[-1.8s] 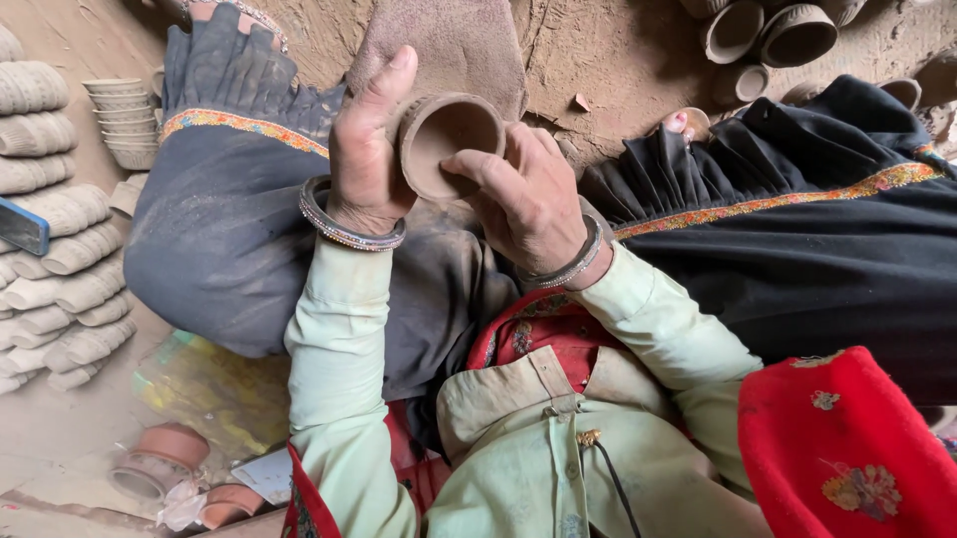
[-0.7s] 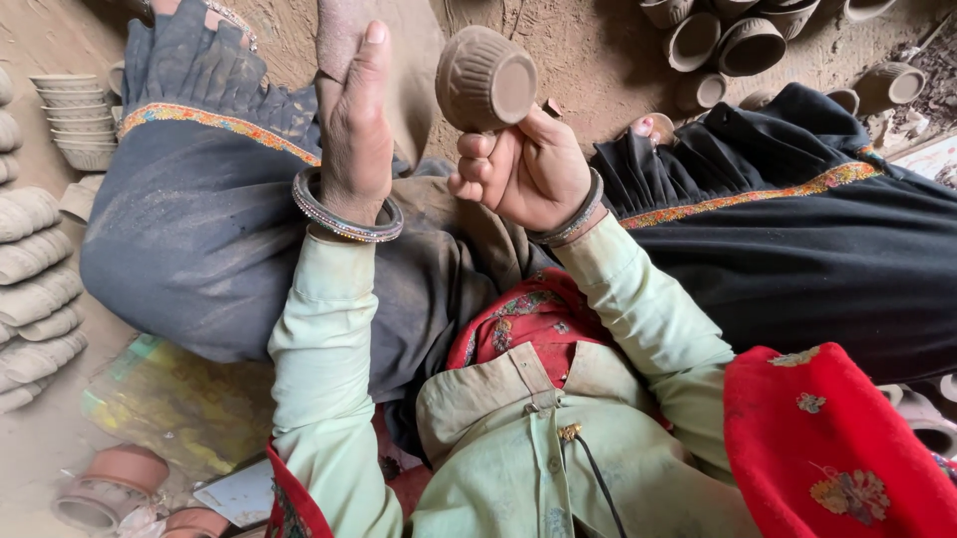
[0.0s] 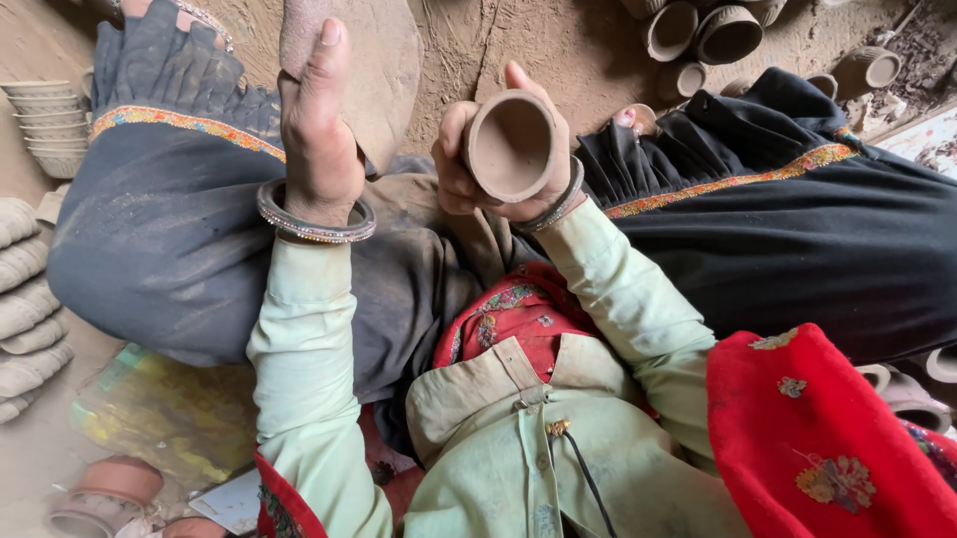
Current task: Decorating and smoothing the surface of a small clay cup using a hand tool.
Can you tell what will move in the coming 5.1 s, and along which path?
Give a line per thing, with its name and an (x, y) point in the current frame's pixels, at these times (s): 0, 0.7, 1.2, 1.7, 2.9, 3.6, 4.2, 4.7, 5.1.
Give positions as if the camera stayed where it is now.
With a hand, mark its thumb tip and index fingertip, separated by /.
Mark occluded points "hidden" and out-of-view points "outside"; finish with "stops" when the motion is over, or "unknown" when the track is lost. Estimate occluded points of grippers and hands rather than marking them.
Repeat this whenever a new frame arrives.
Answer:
small ribbed clay cup: (513, 146) (499, 185) (457, 138) hidden (427, 199) (433, 204) (430, 209) (427, 215) (424, 219)
dusty piece of sandpaper: (363, 72) (345, 118) (318, 116) (379, 207) (429, 129) (432, 151) (447, 129) (408, 186) (444, 155)
left hand: (326, 38)/outside (341, 144)/(327, 80) (323, 142)/(282, 55) (500, 260)/(555, 230) (444, 130)/(443, 68) (426, 113)/(429, 75) (455, 128)/(470, 91) (531, 230)/(559, 187) (428, 125)/(447, 94)
right hand: (518, 63)/(462, 156) (490, 123)/(457, 196) (487, 64)/(419, 122) (475, 167)/(459, 136) (430, 184)/(428, 162) (440, 182)/(446, 177) (456, 168)/(453, 170) (437, 187)/(437, 179) (427, 209)/(434, 184)

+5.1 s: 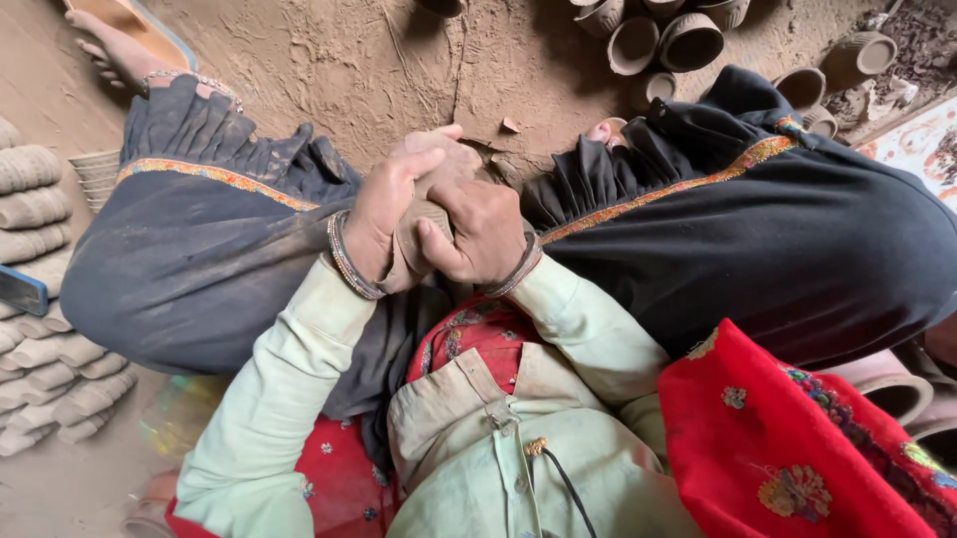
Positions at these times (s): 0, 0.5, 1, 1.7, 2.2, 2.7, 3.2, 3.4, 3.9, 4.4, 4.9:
small ribbed clay cup: (420, 235) hidden hidden hidden (432, 226) (443, 205) hidden hidden hidden (454, 216) hidden
dusty piece of sandpaper: (441, 172) (432, 150) (398, 222) (389, 200) (450, 170) (303, 156) (423, 228) (432, 305) (400, 263) (356, 204) (425, 196)
left hand: (424, 144)/(444, 113) (447, 154)/(463, 112) (524, 244)/(540, 199) (456, 109)/(458, 51) (442, 174)/(456, 151) (338, 156)/(319, 75) (453, 211)/(438, 150) (442, 169)/(428, 127) (485, 179)/(485, 115) (405, 179)/(375, 82) (443, 168)/(429, 129)
right hand: (421, 225)/(430, 200) (445, 190)/(434, 187) (428, 196)/(417, 180) (453, 175)/(437, 166) (468, 197)/(426, 183) (437, 256)/(425, 168) (420, 252)/(420, 191) (423, 255)/(428, 205) (437, 258)/(426, 224) (436, 259)/(430, 176) (438, 239)/(442, 201)

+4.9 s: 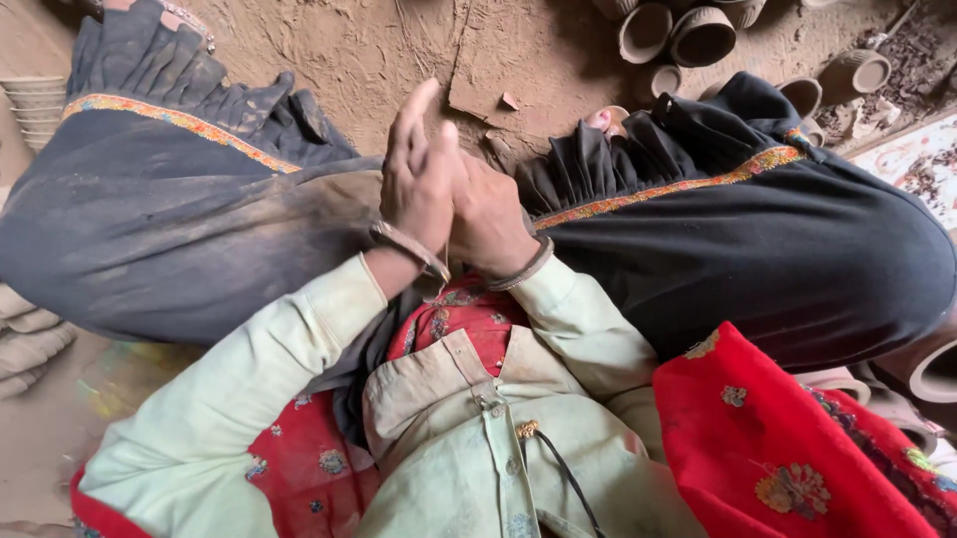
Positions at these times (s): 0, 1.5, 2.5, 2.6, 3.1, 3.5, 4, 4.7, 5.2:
small ribbed clay cup: hidden hidden hidden (432, 234) (468, 177) (498, 158) (488, 152) (479, 142) (455, 114)
dusty piece of sandpaper: (419, 157) (352, 185) hidden hidden (380, 137) (381, 175) (405, 181) (362, 129) (358, 83)
left hand: (444, 127)/(429, 82) (493, 293)/(535, 191) (486, 123)/(499, 69) (436, 101)/(445, 65) (381, 158)/(373, 61) (484, 218)/(501, 169) (499, 196)/(498, 158) (461, 186)/(479, 157) (475, 154)/(466, 111)
right hand: (424, 207)/(432, 167) (441, 265)/(443, 158) (442, 240)/(432, 192) (431, 257)/(420, 206) (438, 232)/(442, 143) (525, 130)/(474, 129) (523, 98)/(478, 121) (512, 87)/(475, 125) (491, 82)/(460, 100)

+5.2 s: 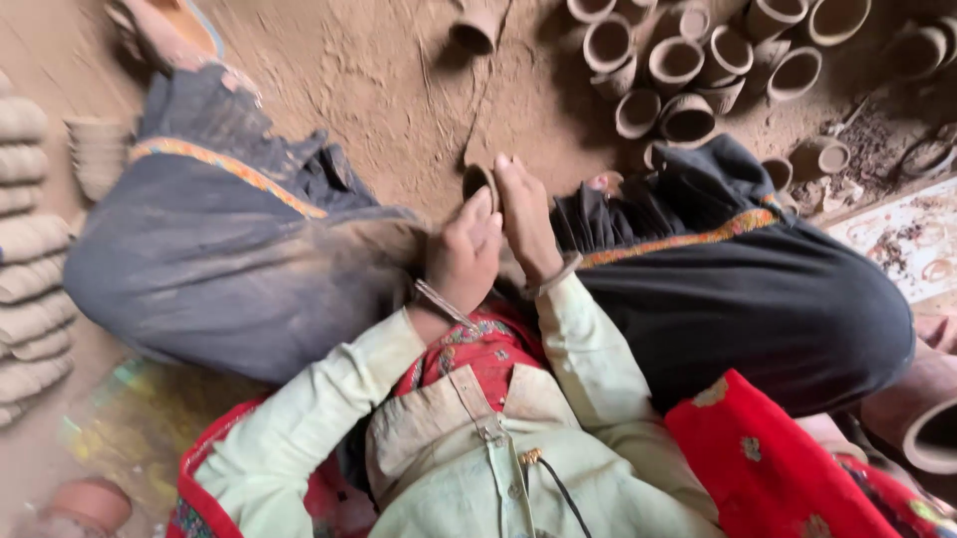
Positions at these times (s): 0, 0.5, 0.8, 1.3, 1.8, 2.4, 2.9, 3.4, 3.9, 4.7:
small ribbed clay cup: (481, 187) (495, 170) (493, 185) (485, 170) (470, 189) (480, 176) (483, 179) (489, 178) (502, 194) (552, 170)
dusty piece of sandpaper: (406, 163) (404, 126) (430, 148) (464, 177) (390, 199) (396, 164) (401, 130) (452, 218) (420, 156) (387, 151)
left hand: (498, 216)/(491, 183) (456, 213)/(492, 189) (495, 216)/(492, 219) (483, 176)/(492, 176) (470, 232)/(477, 217) (502, 206)/(499, 183) (457, 205)/(491, 185) (495, 212)/(494, 172) (488, 220)/(512, 190) (373, 140)/(384, 88)
right hand: (511, 161)/(486, 176) (509, 136)/(478, 153) (524, 153)/(488, 157) (507, 152)/(478, 152) (510, 149)/(484, 171) (510, 142)/(482, 152) (504, 145)/(478, 165) (528, 143)/(488, 144) (533, 149)/(512, 163) (578, 134)/(514, 159)

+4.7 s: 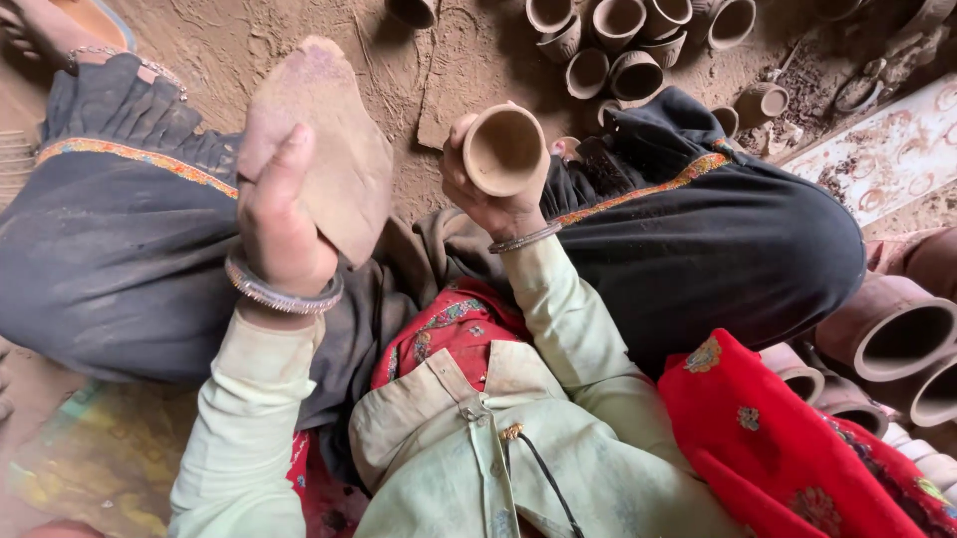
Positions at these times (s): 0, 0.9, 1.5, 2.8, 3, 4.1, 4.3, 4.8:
small ribbed clay cup: (504, 151) (502, 120) (499, 158) (481, 155) (457, 169) (472, 171) (478, 168) (489, 173)
dusty piece of sandpaper: (321, 146) (409, 150) (373, 136) (452, 191) (402, 215) (409, 217) (465, 189) (441, 213)
left hand: (302, 135)/(310, 76) (399, 123)/(435, 97) (339, 136)/(356, 110) (471, 202)/(467, 182) (477, 200)/(461, 158) (487, 206)/(475, 165) (496, 220)/(491, 163) (512, 228)/(513, 183)
right hand: (526, 111)/(463, 142) (473, 146)/(460, 129) (521, 104)/(460, 139) (504, 128)/(467, 121) (480, 130)/(451, 151) (497, 126)/(475, 148) (490, 119)/(469, 128) (509, 124)/(490, 146)

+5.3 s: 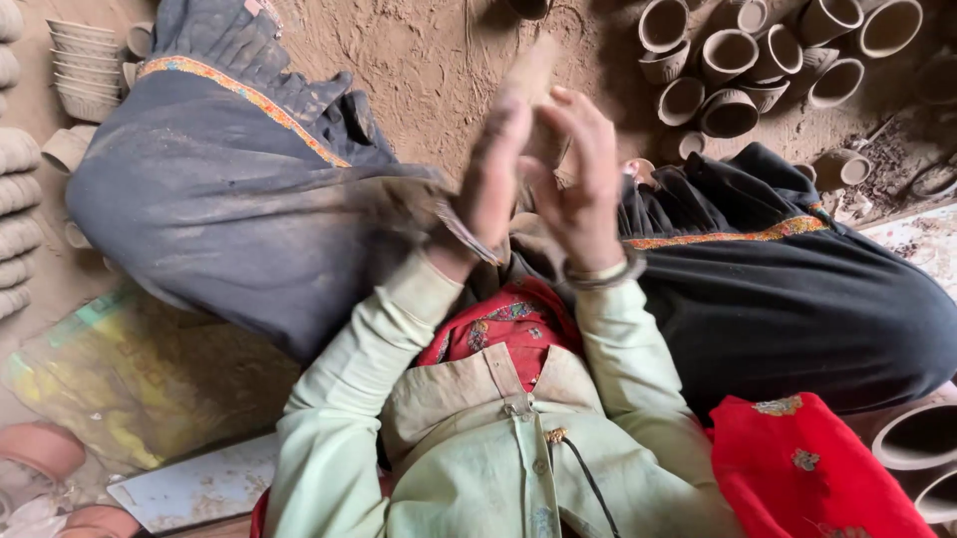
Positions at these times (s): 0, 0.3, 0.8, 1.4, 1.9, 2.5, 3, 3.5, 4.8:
small ribbed clay cup: (546, 142) (539, 140) (568, 155) (551, 145) (559, 148) (568, 159) (561, 161) (583, 159) (505, 144)
dusty piece of sandpaper: (523, 82) (518, 85) (449, 132) (466, 148) (463, 140) (474, 148) (498, 127) (543, 164) (497, 34)
left hand: (517, 102)/(537, 49) (513, 114)/(522, 59) (421, 148)/(449, 120) (445, 172)/(470, 140) (460, 177)/(474, 142) (483, 193)/(477, 123) (544, 181)/(526, 107) (562, 201)/(551, 120) (413, 52)/(493, 43)
right hand: (558, 144)/(598, 101) (534, 148)/(577, 97) (605, 125)/(544, 97) (612, 139)/(546, 81) (596, 122)/(530, 107) (596, 118)/(543, 113) (578, 164)/(560, 134) (560, 165)/(558, 143) (488, 211)/(504, 183)

